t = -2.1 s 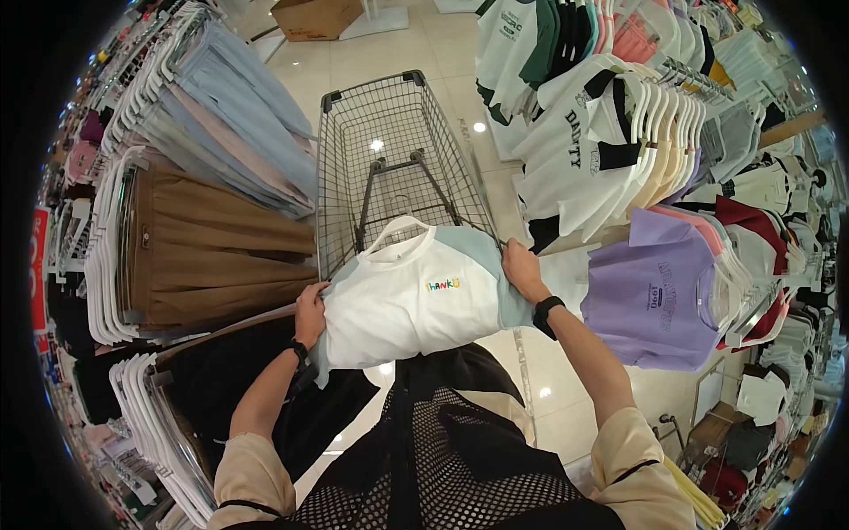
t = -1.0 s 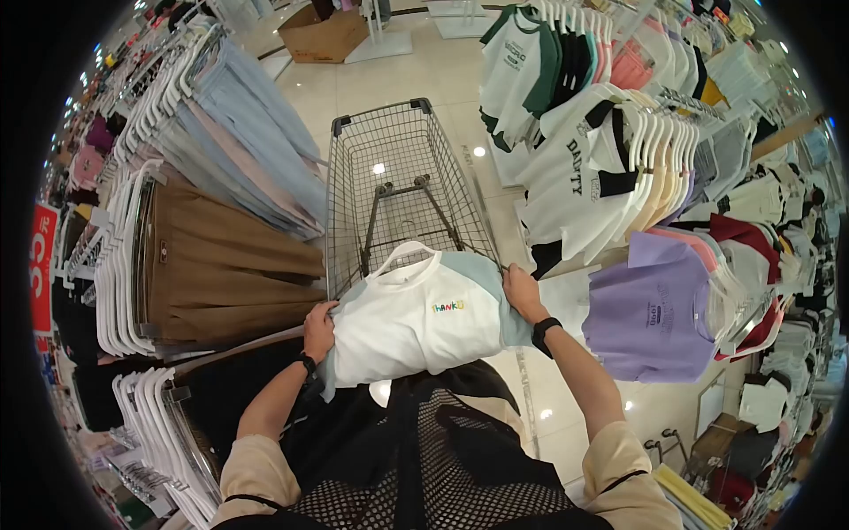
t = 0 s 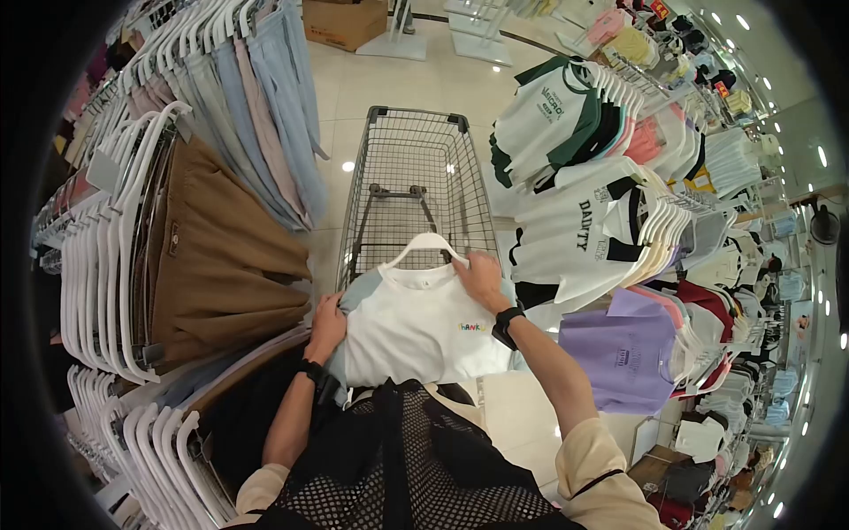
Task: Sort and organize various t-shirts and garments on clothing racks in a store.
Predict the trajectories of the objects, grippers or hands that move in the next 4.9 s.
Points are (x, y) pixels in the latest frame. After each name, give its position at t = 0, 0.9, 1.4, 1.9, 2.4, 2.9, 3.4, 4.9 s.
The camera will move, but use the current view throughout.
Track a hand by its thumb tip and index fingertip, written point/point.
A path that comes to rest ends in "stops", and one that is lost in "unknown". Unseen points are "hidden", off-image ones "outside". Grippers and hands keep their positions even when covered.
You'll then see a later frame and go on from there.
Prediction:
white THANKS t-shirt with pale blue sleeves: (422, 325) (457, 387) (516, 422) (576, 422) (595, 382) (612, 352) stops
left hand: (335, 308)/(342, 292) (415, 326)/(430, 306) (562, 417)/(568, 400) (609, 419)/(608, 410) (602, 403)/(603, 395) (585, 400)/(586, 392) (503, 344)/(506, 334) (384, 290)/(377, 274)
right hand: (455, 264)/(467, 265) (569, 386)/(578, 382) (643, 445)/(646, 444) (654, 444)/(660, 447) (673, 407)/(672, 409) (668, 385)/(672, 385) (586, 390)/(594, 381) (460, 292)/(476, 286)

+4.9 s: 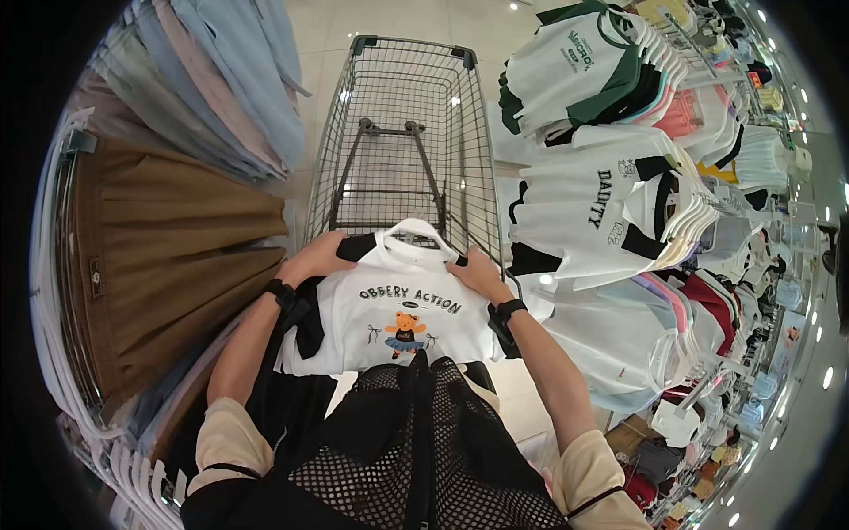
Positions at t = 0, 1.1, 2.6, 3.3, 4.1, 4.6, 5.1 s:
white bear-print t-shirt set with black sleeves: (402, 315) (440, 382) (431, 378) (439, 427) (507, 469) (534, 438) (600, 378)
left hand: (354, 268)/(348, 246) (391, 252)/(390, 245) (436, 349)/(435, 324) (474, 443)/(479, 427) (553, 487)/(582, 482) (576, 443)/(596, 433) (514, 378)/(522, 366)
right hand: (446, 267)/(466, 258) (575, 412)/(601, 422) (480, 396)/(500, 397) (510, 467)/(519, 483) (584, 495)/(594, 495) (604, 466)/(608, 470) (661, 404)/(665, 405)

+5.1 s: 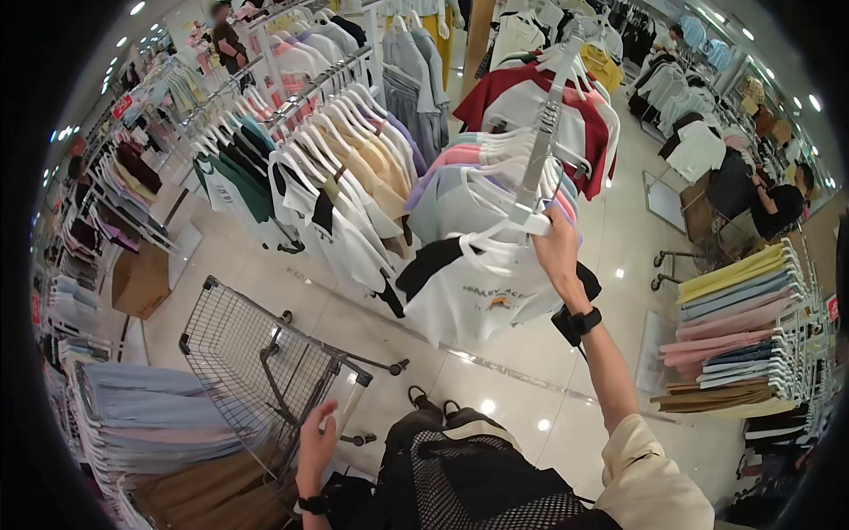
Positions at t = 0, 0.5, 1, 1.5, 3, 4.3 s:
metal shopping cart: (265, 364) (265, 364) (273, 372) (270, 374) (248, 358) (235, 343)
white bear-print t-shirt set with black sleeves: (488, 291) (498, 263) (472, 276) stops
left hand: (332, 420)/(334, 405) (323, 423)/(324, 410) (322, 455)/(313, 446) (328, 460)/(324, 454) (282, 426)/(280, 421) (250, 414)/(249, 409)
right hand: (537, 226)/(542, 218) (530, 213)/(539, 199) (365, 367)/(354, 353) (336, 398)/(352, 388) (308, 369)/(310, 357) (275, 360)/(279, 350)

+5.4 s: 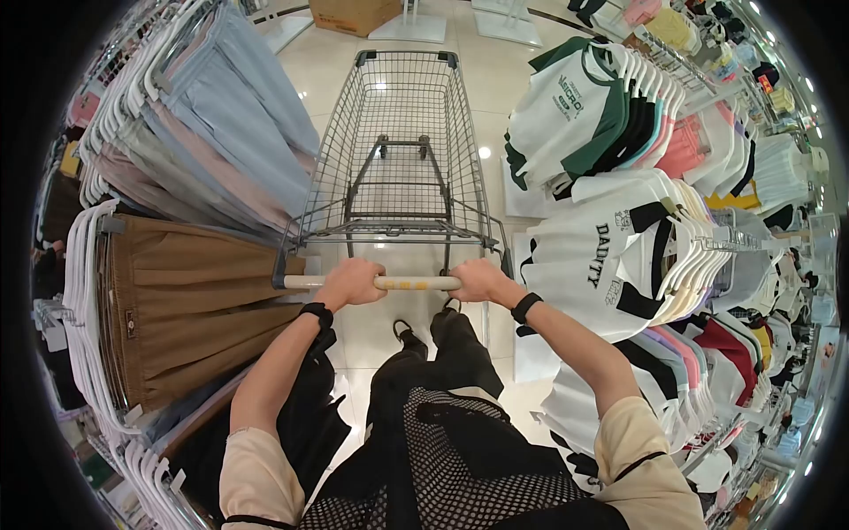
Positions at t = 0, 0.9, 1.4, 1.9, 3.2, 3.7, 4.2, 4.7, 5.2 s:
metal shopping cart: (398, 166) (424, 168) (484, 180) (513, 183) (484, 186) (431, 203) (379, 206) (401, 114) (419, 106)
white DAINTY polo with black collar: (597, 258) (597, 258) (597, 258) (602, 258) (601, 386) (521, 435) (450, 367) (446, 248) (441, 257)
left hand: (382, 292)/(379, 280) (396, 298)/(390, 287) (413, 308)/(407, 301) (424, 311)/(417, 304) (425, 311)/(421, 297) (424, 316)/(427, 298) (367, 320)/(369, 304) (363, 314)/(362, 292) (368, 308)/(367, 290)
right hand: (452, 292)/(461, 285) (465, 296)/(471, 285) (624, 276)/(648, 270) (669, 252)/(663, 273) (679, 452)/(691, 447) (639, 495)/(648, 487) (515, 344)/(554, 328) (416, 148)/(435, 151) (462, 188)/(464, 167)

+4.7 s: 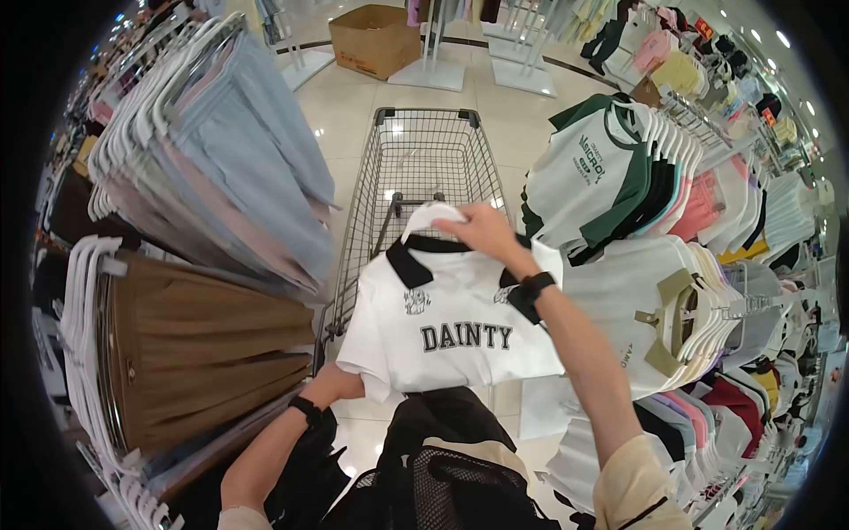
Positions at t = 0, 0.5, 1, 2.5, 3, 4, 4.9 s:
metal shopping cart: (424, 192) (424, 203) (430, 199) (432, 212) (435, 200) (428, 200) (428, 200)
white polo with olive collar: (624, 318) (624, 318) (624, 318) (624, 318) (644, 330) (568, 435) (470, 344)
left hand: (375, 385)/(374, 363) (380, 381)/(380, 361) (386, 387)/(385, 364) (392, 389)/(391, 366) (376, 395)/(370, 373) (532, 458)/(536, 432) (381, 383)/(365, 353)
right hand: (438, 227)/(456, 228) (480, 263)/(482, 240) (506, 330)/(521, 294) (674, 376)/(696, 366) (701, 323)/(690, 338) (716, 465)/(720, 453) (566, 237)/(552, 221)

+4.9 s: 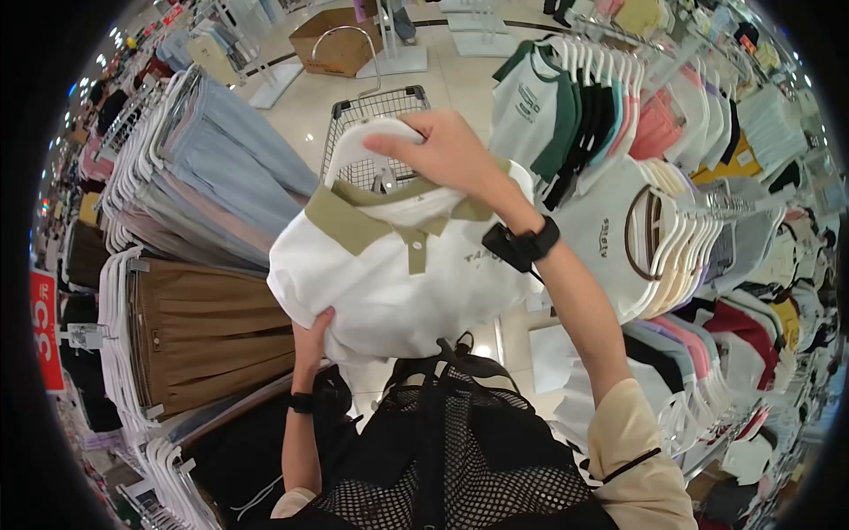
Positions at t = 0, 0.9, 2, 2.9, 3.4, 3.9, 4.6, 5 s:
white safety t-shirt with brown trim: (600, 241) (600, 241) (600, 241) (604, 227) (600, 239) (542, 365) (416, 261) (411, 249)
left hand: (331, 309)/(323, 291) (333, 260)/(332, 263) (407, 289)/(406, 263) (508, 309)/(507, 307) (471, 319)/(474, 317) (501, 335)/(513, 296) (333, 303)/(339, 289) (306, 272)/(314, 276)
right hand: (377, 147)/(388, 144) (430, 274)/(430, 249) (538, 301)/(539, 287) (653, 254)/(679, 244) (670, 257)/(663, 275) (688, 389)/(690, 386) (373, 148)/(399, 149) (365, 144)/(380, 142)

